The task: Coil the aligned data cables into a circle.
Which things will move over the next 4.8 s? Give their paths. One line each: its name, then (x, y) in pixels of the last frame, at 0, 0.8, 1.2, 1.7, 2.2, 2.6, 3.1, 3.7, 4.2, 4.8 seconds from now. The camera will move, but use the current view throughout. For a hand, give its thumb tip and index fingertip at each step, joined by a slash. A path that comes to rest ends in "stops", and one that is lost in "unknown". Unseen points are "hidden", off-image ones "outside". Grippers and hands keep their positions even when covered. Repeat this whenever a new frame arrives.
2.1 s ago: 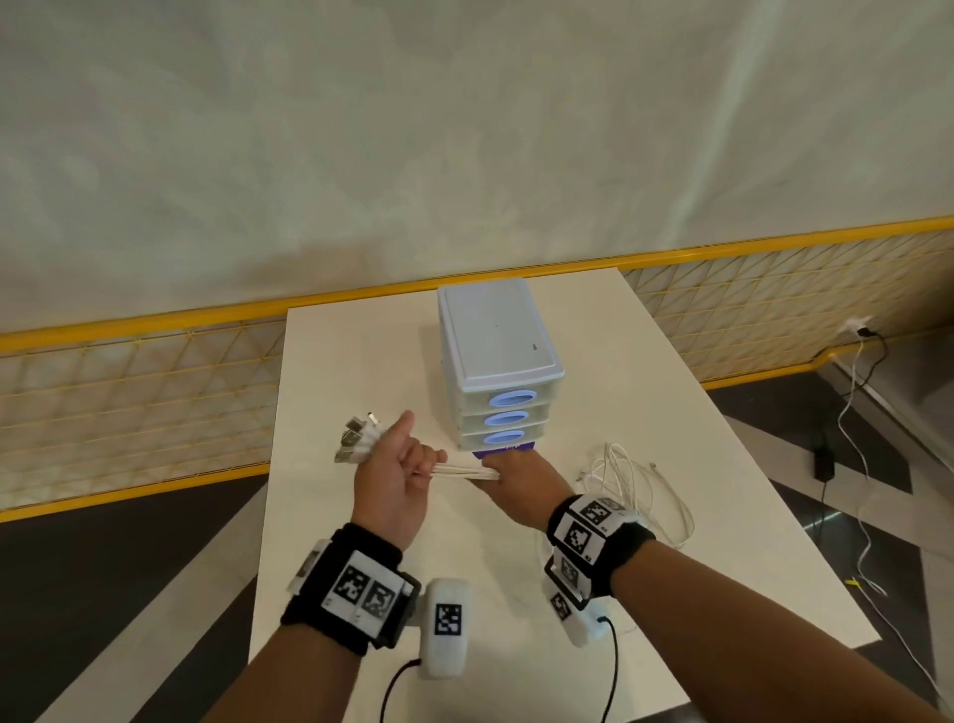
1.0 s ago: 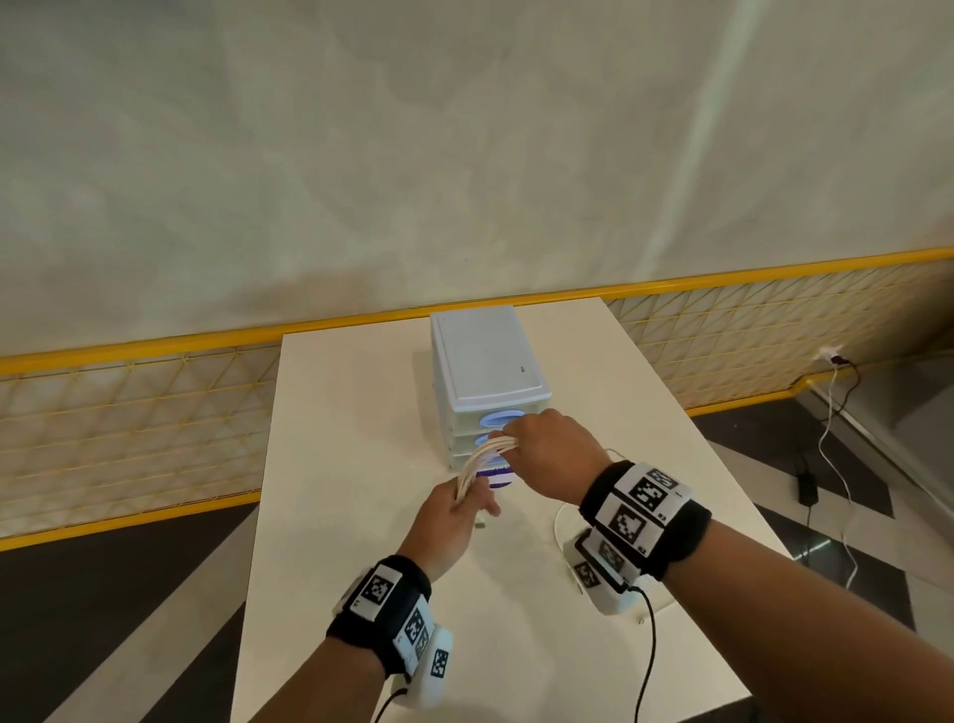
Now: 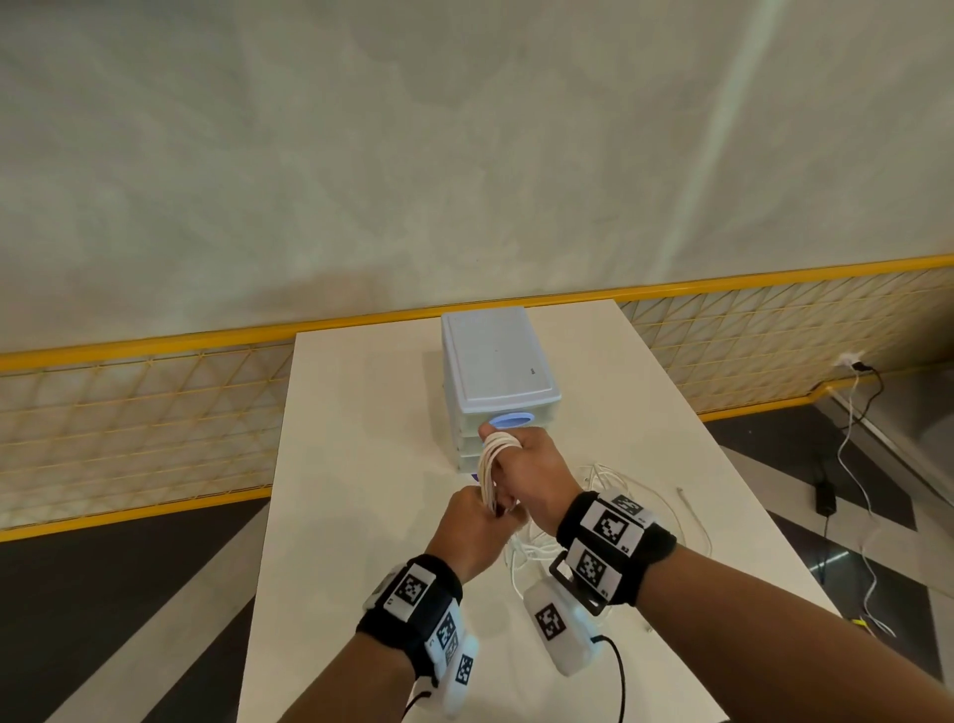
bundle of white data cables: (490, 465) (457, 455) (464, 450) (430, 464) (507, 520) (516, 525) (489, 499) (441, 441) (419, 443) (505, 498)
left hand: (521, 509)/(507, 525) (487, 461)/(489, 504) (494, 454)/(487, 499) (457, 466)/(452, 502) (520, 546)/(509, 562) (523, 560)/(516, 576) (485, 502)/(476, 536) (458, 443)/(469, 492) (453, 443)/(457, 490) (519, 508)/(496, 540)
right hand: (483, 426)/(493, 470) (464, 550)/(470, 516) (474, 548)/(487, 530) (538, 500)/(551, 509) (520, 483)/(502, 435) (538, 474)/(515, 448) (515, 498)/(513, 446) (466, 518)/(461, 483) (524, 495)/(537, 510) (515, 463)/(499, 427)

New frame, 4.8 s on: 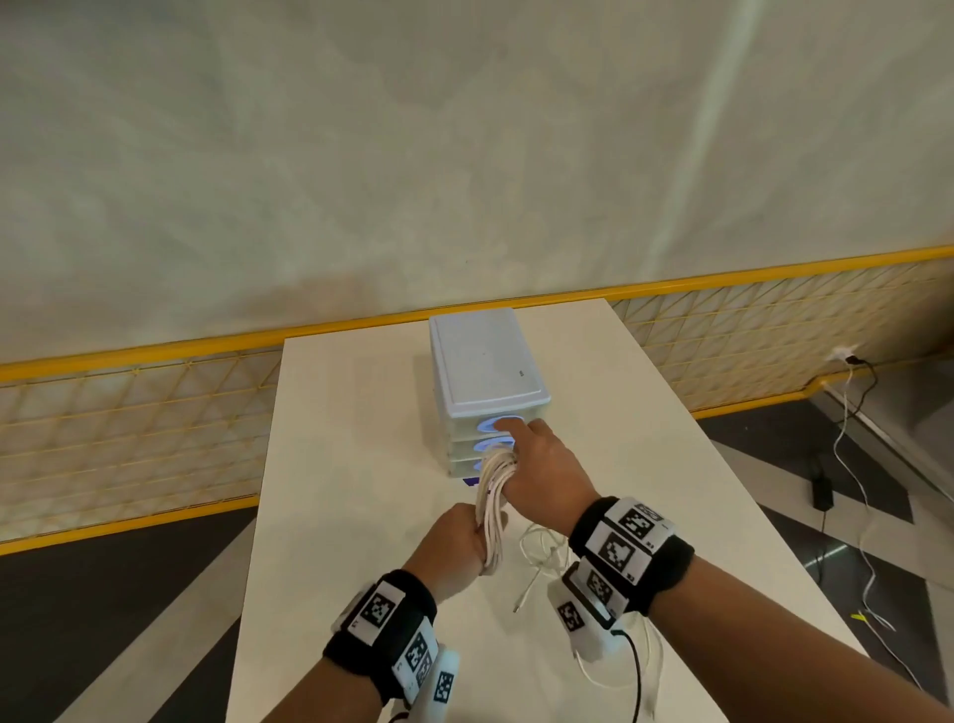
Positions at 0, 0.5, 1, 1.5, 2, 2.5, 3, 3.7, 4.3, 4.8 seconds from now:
bundle of white data cables: (492, 504) (490, 512) (490, 496) (489, 480) (468, 466) (454, 451) (441, 445) (414, 455) (463, 488) (484, 503)
left hand: (507, 514)/(483, 548) (505, 514)/(510, 543) (513, 545)/(509, 559) (528, 519)/(511, 528) (512, 487)/(511, 506) (492, 459)/(501, 488) (473, 445)/(477, 481) (440, 448)/(444, 477) (484, 490)/(473, 527) (494, 485)/(500, 533)
right hand: (502, 468)/(486, 431) (512, 469)/(495, 462) (509, 467)/(493, 466) (486, 458)/(464, 444) (476, 454)/(467, 410) (460, 515)/(455, 483) (495, 518)/(485, 521) (510, 478)/(523, 490) (490, 485)/(500, 468) (488, 484)/(479, 440)

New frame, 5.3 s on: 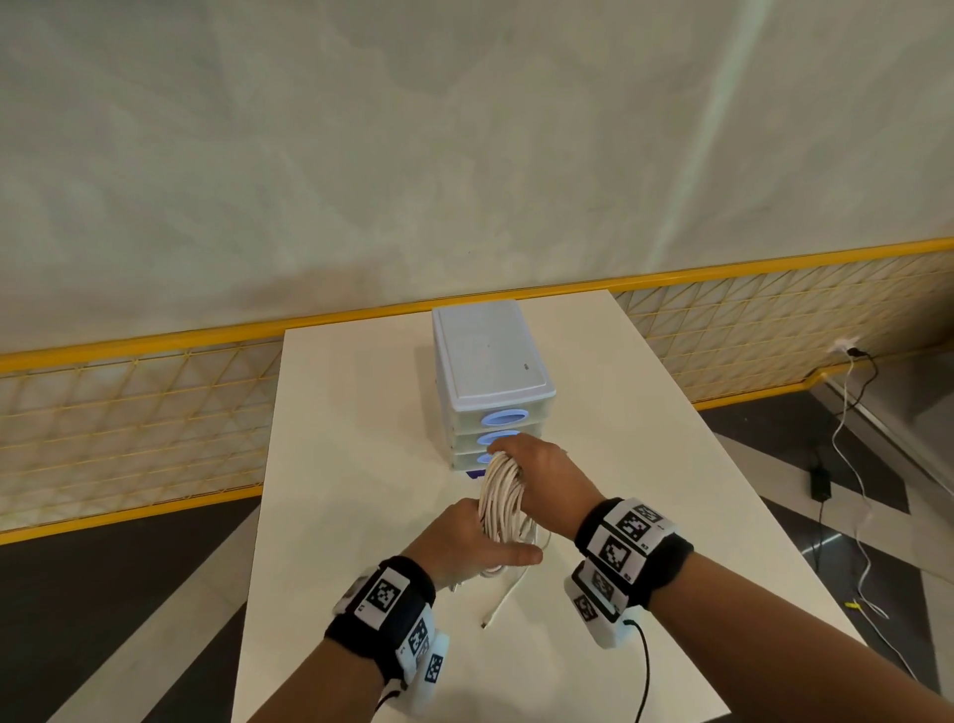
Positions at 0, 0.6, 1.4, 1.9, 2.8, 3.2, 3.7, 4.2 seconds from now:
bundle of white data cables: (504, 504) (500, 488) (465, 471) (444, 452) (445, 465) (473, 475) (480, 490) (488, 505)
left hand: (539, 550)/(508, 545) (506, 519)/(492, 534) (465, 493)/(459, 511) (449, 466)/(446, 491) (453, 481)/(447, 507) (479, 505)/(475, 523) (484, 527)/(468, 542) (495, 545)/(479, 560)
right hand: (521, 478)/(490, 449) (517, 482)/(490, 443) (527, 493)/(517, 456) (511, 501)/(526, 509) (540, 476)/(530, 475) (482, 499)/(498, 420) (507, 488)/(493, 444) (504, 486)/(479, 479)

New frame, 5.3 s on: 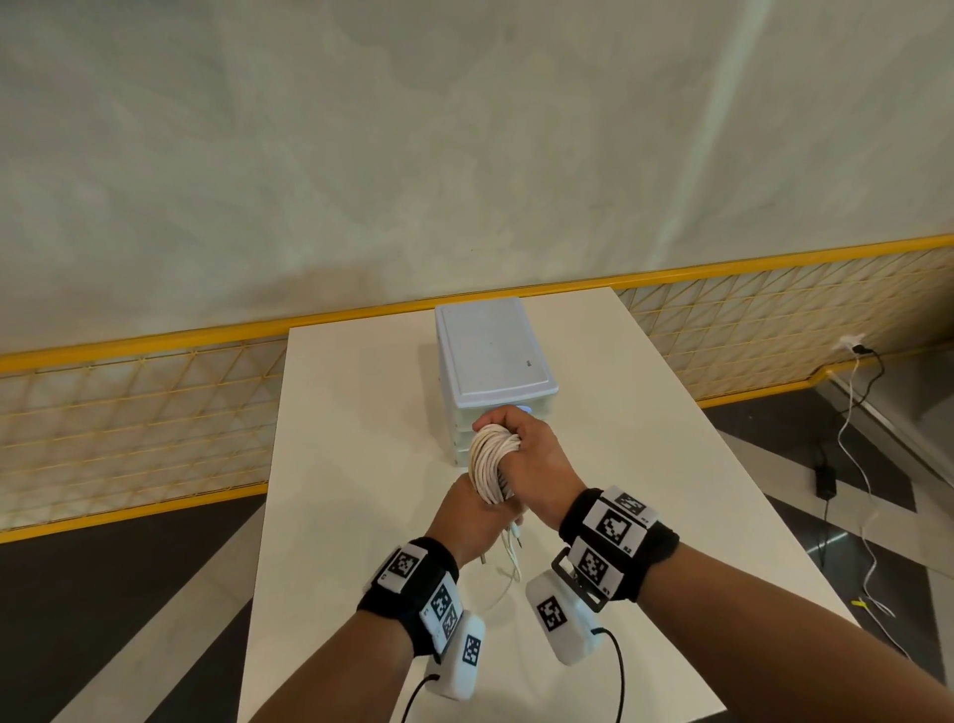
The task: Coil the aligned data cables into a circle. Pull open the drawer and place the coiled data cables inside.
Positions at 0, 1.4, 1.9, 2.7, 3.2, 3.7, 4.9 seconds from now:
bundle of white data cables: (492, 465) (478, 471) (484, 465) (442, 460) (457, 441) (452, 396) (484, 423)
clear plastic drawer with blue handle: (464, 455) (464, 455) (464, 455) (464, 455) (464, 455) (494, 424) (497, 515)
left hand: (518, 503)/(519, 513) (521, 513)/(503, 510) (524, 504)/(520, 498) (485, 472)/(492, 478) (486, 476)/(483, 465) (454, 414)/(452, 417) (475, 425)/(467, 431)
right hand: (509, 456)/(474, 431) (504, 457)/(497, 449) (497, 437)/(484, 440) (478, 494)/(476, 450) (485, 494)/(477, 467) (513, 458)/(508, 454) (561, 531)/(555, 542)

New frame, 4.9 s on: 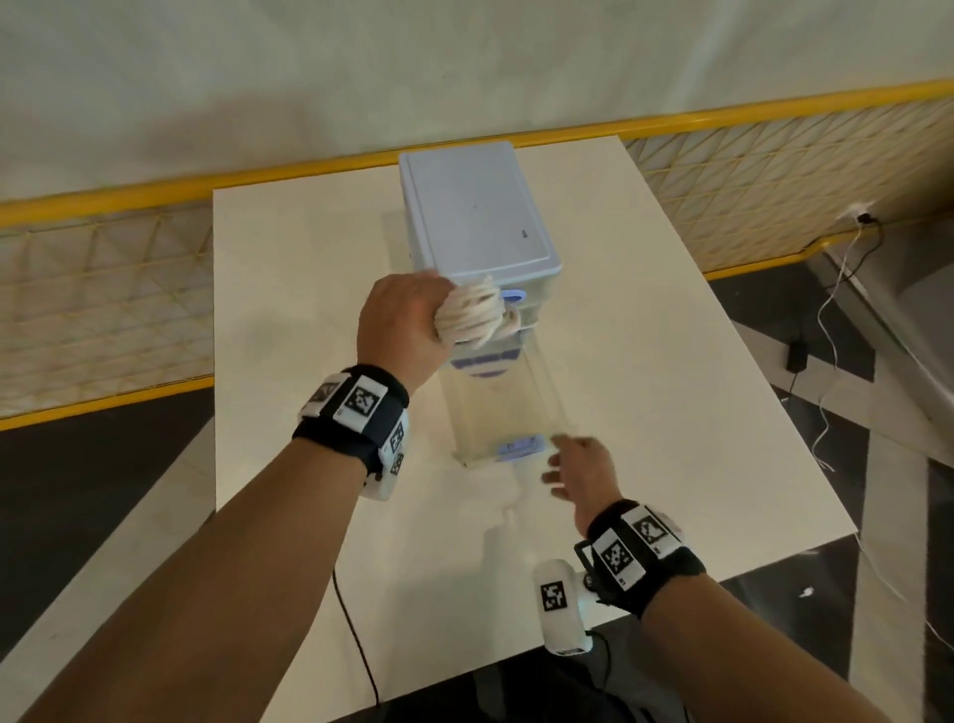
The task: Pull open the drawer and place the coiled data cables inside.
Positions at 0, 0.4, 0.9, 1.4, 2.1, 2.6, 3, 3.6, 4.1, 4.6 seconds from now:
bundle of white data cables: (470, 315) (488, 400) (504, 372) (489, 350) (478, 369) (477, 362) (489, 353) (478, 366) (490, 360) (490, 360)
left hand: (458, 317)/(449, 324) (460, 403)/(462, 412) (475, 356)/(486, 303) (443, 322)/(447, 271) (440, 340)/(448, 275) (435, 345)/(450, 278) (440, 348)/(453, 280) (439, 346)/(454, 279) stops
right hand: (557, 433)/(549, 442) (465, 434)/(482, 403) (526, 412)/(536, 402) (499, 382)/(522, 369) (482, 415)/(516, 353) (471, 411)/(513, 334) (470, 404)/(484, 362) (478, 382)/(521, 348) (568, 412)/(576, 420) (556, 395)/(551, 403)

